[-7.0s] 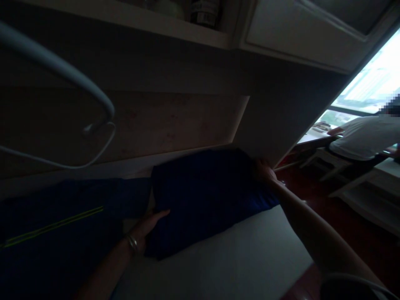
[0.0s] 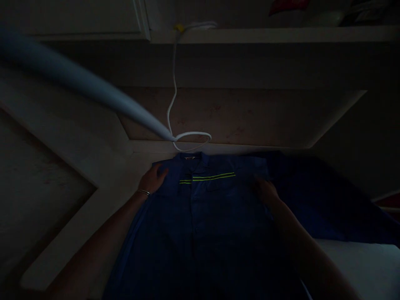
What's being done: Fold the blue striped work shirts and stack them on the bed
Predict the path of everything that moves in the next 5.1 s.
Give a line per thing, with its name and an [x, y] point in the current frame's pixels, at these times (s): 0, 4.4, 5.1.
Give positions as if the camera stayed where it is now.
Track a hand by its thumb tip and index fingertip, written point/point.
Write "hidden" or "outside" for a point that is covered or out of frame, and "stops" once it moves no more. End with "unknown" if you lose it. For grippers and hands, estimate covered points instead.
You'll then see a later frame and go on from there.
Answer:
blue work shirt with thin yellow stripes: [203, 233] [284, 196] [281, 196]
left hand: [167, 172]/[163, 168] [240, 192]/[234, 187] [247, 214]/[244, 202]
right hand: [253, 184]/[252, 178] [355, 186]/[362, 181] [303, 183]/[303, 176]

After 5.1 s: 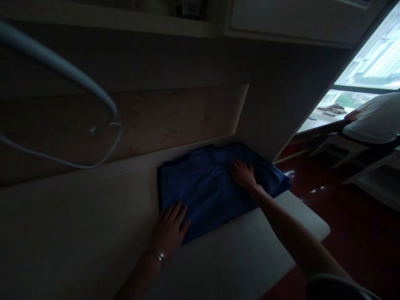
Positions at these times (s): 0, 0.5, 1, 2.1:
right hand: [231, 168]/[231, 161] outside/[145, 294] [131, 299]/outside [131, 297]/[126, 299]

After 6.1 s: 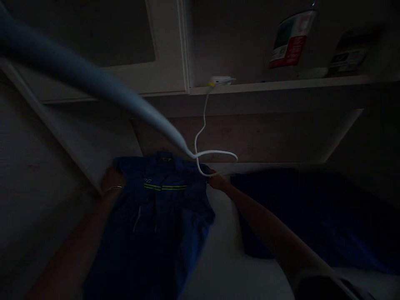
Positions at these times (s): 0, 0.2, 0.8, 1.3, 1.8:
blue work shirt with thin yellow stripes: [153, 229] [157, 234] [157, 235] [157, 243] [162, 236]
right hand: [206, 176]/[203, 169] [197, 186]/[197, 174] [199, 227]/[190, 228] outside/[164, 298] outside

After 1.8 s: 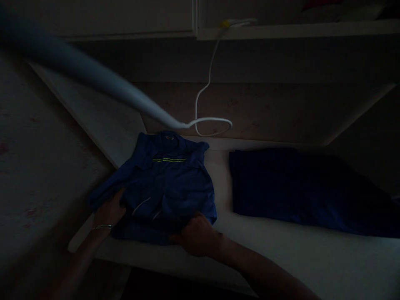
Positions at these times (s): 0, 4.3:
navy work shirt with wide yellow stripes: [303, 188] [312, 241]
blue work shirt with thin yellow stripes: [162, 193] [188, 188]
right hand: [174, 241]/[186, 241] outside

